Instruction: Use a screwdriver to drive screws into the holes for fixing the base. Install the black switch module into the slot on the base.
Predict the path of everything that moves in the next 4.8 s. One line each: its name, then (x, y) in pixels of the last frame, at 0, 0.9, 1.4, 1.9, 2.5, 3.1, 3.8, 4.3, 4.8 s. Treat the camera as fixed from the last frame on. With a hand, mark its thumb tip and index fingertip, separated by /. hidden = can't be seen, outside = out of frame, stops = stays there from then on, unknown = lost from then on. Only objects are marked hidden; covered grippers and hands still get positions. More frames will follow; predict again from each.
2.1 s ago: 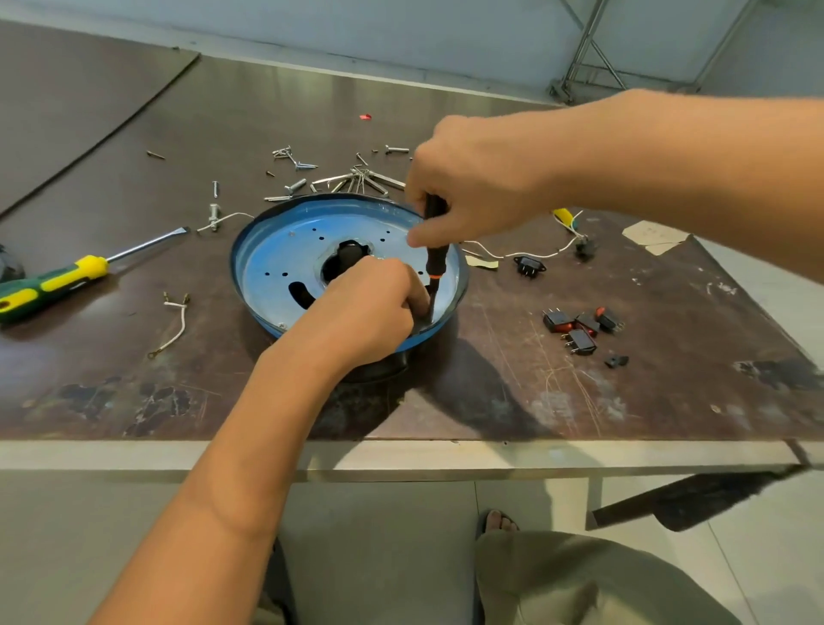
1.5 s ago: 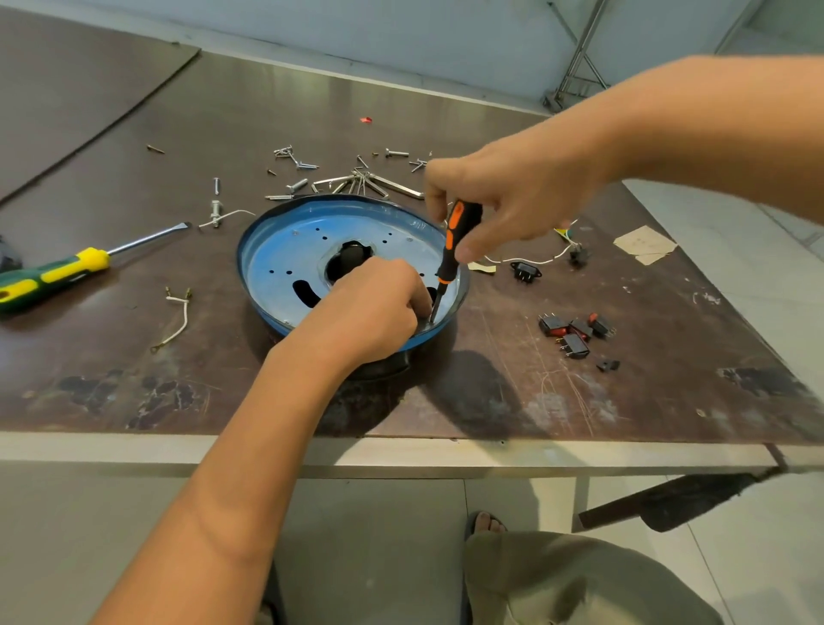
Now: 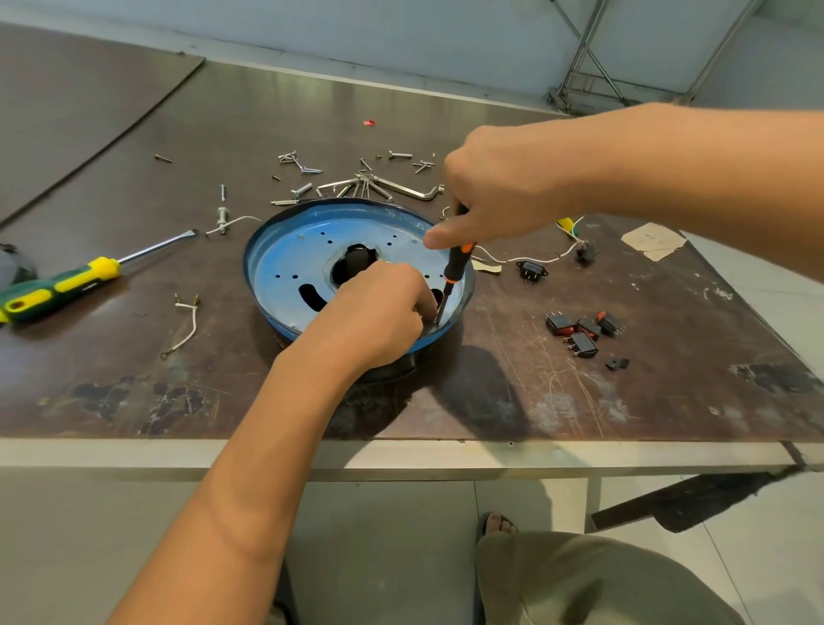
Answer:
orange and black screwdriver: (456, 263) (455, 261) (472, 256) (516, 298) (533, 292) (547, 276) stops
round blue and black appliance base: (358, 276) (359, 277) (360, 276) (367, 269) (362, 253) (428, 202) (395, 260) (395, 331) (395, 322)
left hand: (398, 307)/(440, 310) (399, 302)/(440, 308) (411, 296)/(444, 304) (454, 331)/(442, 319) (454, 295)/(446, 283) (431, 207)/(434, 196) (297, 189)/(279, 185) (321, 262)/(309, 238) (326, 306)/(332, 302)
right hand: (424, 236)/(492, 222) (418, 223)/(485, 216) (444, 228)/(496, 226) (505, 300)/(508, 289) (509, 287)/(510, 274) (449, 275)/(447, 232) (436, 318)/(421, 294) (445, 331)/(470, 355) (484, 280)/(480, 271)

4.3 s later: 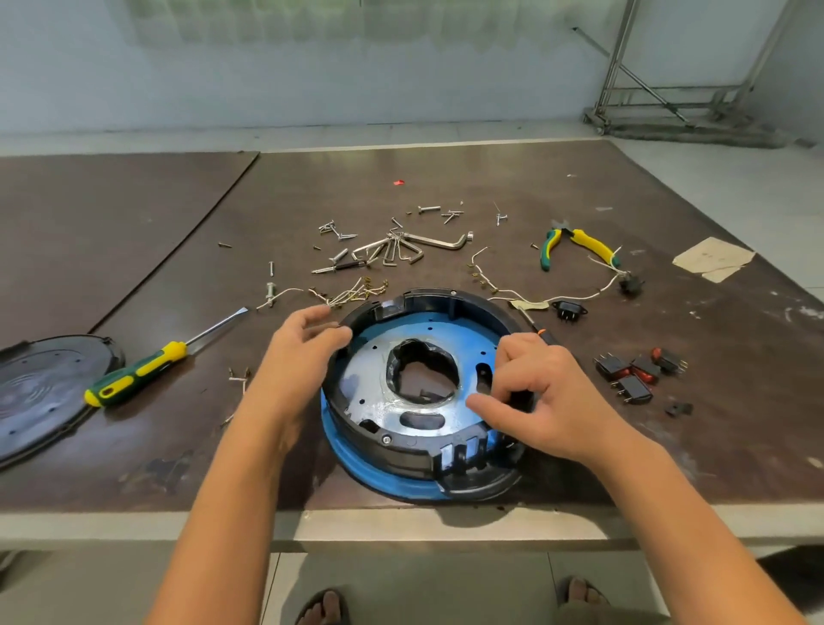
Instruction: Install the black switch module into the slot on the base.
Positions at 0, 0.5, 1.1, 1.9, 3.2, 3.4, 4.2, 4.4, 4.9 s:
round blue and black appliance base: (425, 390) (426, 380) (419, 363) (400, 365) (415, 353) stops
black power socket without wires: (569, 309) (569, 309) (569, 309) (569, 309) (581, 311) (532, 306) outside outside hidden
left hand: (348, 332)/(337, 309) (356, 372)/(363, 366) (426, 386)/(397, 411) (457, 412)/(415, 382) (444, 406)/(443, 371) (463, 393)/(455, 348) (456, 358)/(460, 348) (454, 360)/(457, 348) (440, 370)/(432, 382)
right hand: (467, 394)/(498, 415) (507, 334)/(504, 324) (468, 395)/(467, 379) (446, 384)/(445, 401) (567, 320)/(573, 283) (513, 320)/(518, 283) (456, 342)/(454, 340) (454, 347)/(454, 345) (455, 370)/(453, 370)

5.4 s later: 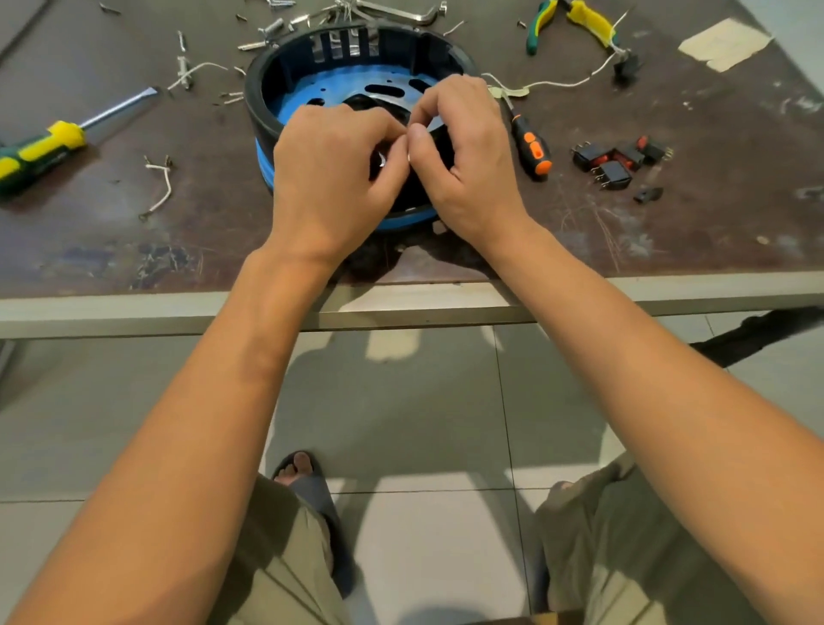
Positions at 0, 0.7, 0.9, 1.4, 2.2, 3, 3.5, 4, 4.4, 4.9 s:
round blue and black appliance base: (364, 122) (366, 124) (365, 124) (372, 120) (372, 112) (391, 126) stops
black socket module with white wires: (626, 70) (626, 70) (626, 70) (626, 70) (628, 59) (588, 8) (483, 63) (431, 128) (439, 125) (438, 115)
left hand: (411, 124)/(407, 134) (405, 131)/(400, 134) (403, 125)/(402, 133) (434, 137)/(419, 118) (439, 132)/(420, 124) (441, 114)/(427, 85) (406, 96)/outside (375, 62)/(377, 51) (419, 95)/(409, 7) (447, 119)/(439, 82)
right hand: (424, 120)/(425, 135) (430, 123)/(432, 145) (428, 127)/(431, 146) (533, 93)/(524, 50) (632, 65)/(614, 53) (568, 7)/outside (480, 78)/(489, 8) (435, 141)/(419, 70) (447, 134)/(433, 70) (557, 79)/(556, 52)

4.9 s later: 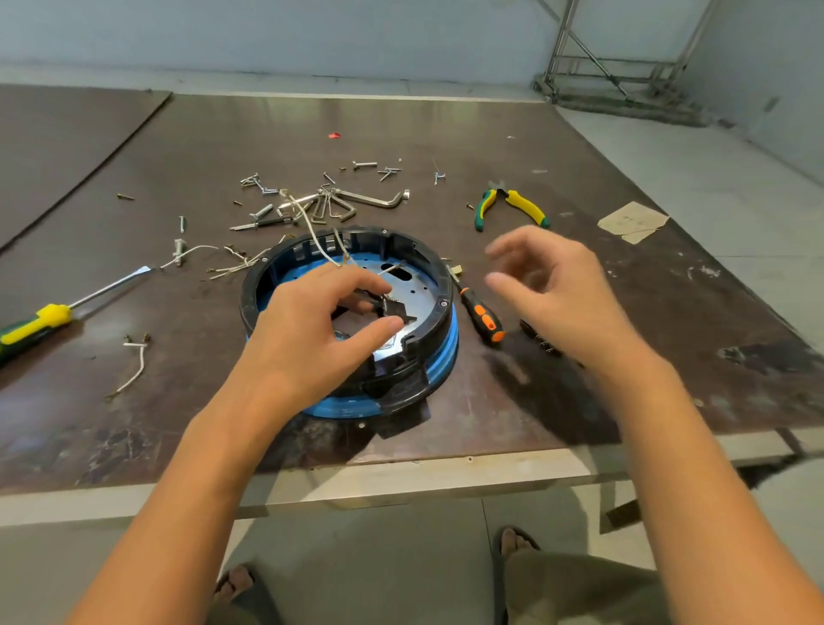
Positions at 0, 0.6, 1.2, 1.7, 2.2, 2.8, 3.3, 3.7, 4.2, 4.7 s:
black socket module with white wires: (393, 309) (407, 303) (402, 292) (395, 292) (384, 285) (395, 271) (395, 270) (397, 274) (411, 266) (393, 276)
small black plastic piece: hidden (589, 359) (413, 289) (398, 291) (387, 280) (374, 266) (372, 269) (374, 276) (365, 270) (363, 273)
left hand: (398, 321)/(391, 290) (409, 305)/(406, 272) (400, 305)/(393, 274) (381, 295)/(384, 272) (387, 297)/(393, 274) (368, 269)/(376, 257) (367, 282)/(372, 270) (381, 295)/(379, 273) (368, 287)/(370, 260) (362, 285)/(371, 261)
right hand: (492, 280)/(487, 264) (568, 363)/(571, 354) (418, 290)/(412, 280) (409, 284)/(402, 258) (393, 297)/(414, 216) (405, 287)/(411, 274) (411, 285)/(405, 254) (415, 293)/(408, 258) (425, 283)/(421, 249) (412, 291)/(406, 255)

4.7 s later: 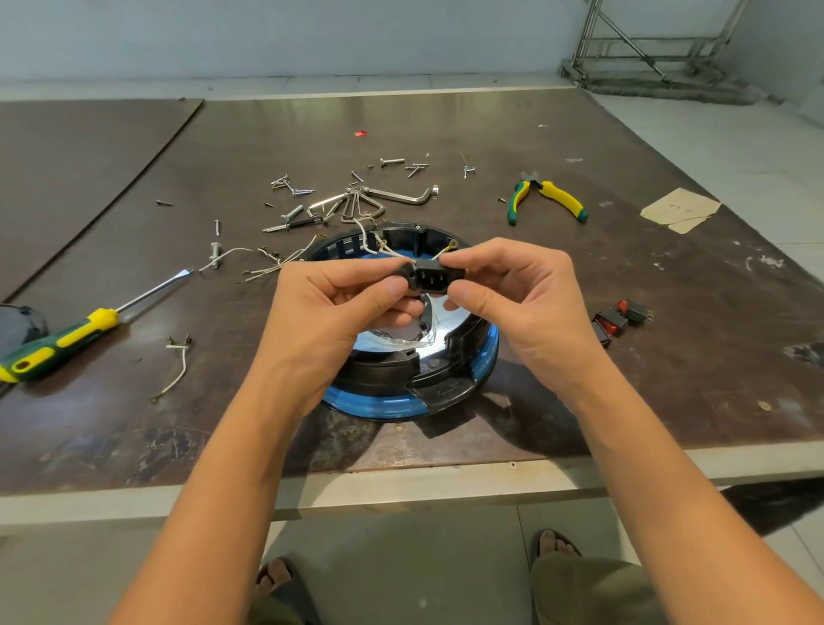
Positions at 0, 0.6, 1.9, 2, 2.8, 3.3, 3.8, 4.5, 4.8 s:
black socket module with white wires: (434, 276) (436, 278) (438, 273) (436, 274) (441, 280) (442, 291) (453, 281) (436, 281) (434, 282)
small black plastic piece: (406, 273) (407, 277) (407, 277) (407, 282) hidden hidden (424, 301) (417, 280) (415, 282)
left hand: (400, 285)/(408, 260) (401, 288)/(407, 259) (415, 296)/(405, 269) (415, 303)/(399, 283) (450, 348)/(440, 348) (450, 388)/(456, 376) (420, 310)/(423, 305) (416, 294)/(410, 275) (413, 294)/(404, 277)
right hand: (451, 290)/(444, 253) (453, 290)/(444, 256) (455, 284)/(446, 254) (453, 286)/(443, 257) (457, 288)/(449, 267) (459, 299)/(447, 278) (468, 289)/(459, 267) (456, 292)/(446, 265) (454, 292)/(445, 266)

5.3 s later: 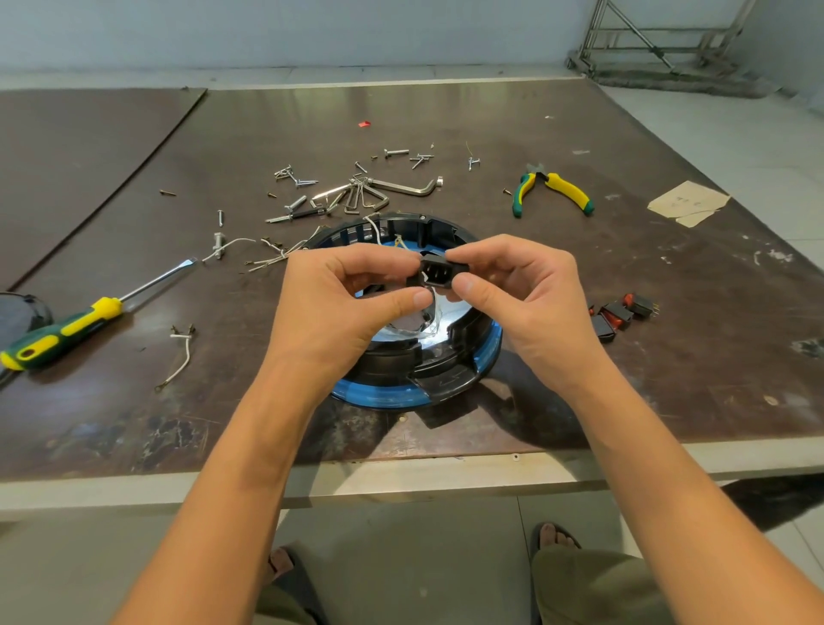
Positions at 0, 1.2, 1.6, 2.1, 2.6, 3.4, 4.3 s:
black socket module with white wires: (439, 269) (433, 274) (431, 275) (435, 273) (436, 283) (438, 316) (433, 321)
left hand: (427, 298)/(415, 262) (410, 271)/(413, 268) (402, 280)/(410, 268) (408, 280)/(422, 262) (409, 291)/(419, 271) (423, 335)/(419, 323) (422, 329)/(417, 329)
right hand: (461, 281)/(451, 254) (454, 283)/(447, 257) (456, 284)/(447, 259) (459, 281)/(450, 255) (460, 293)/(448, 266) (466, 320)/(447, 306) (459, 322)/(444, 308)

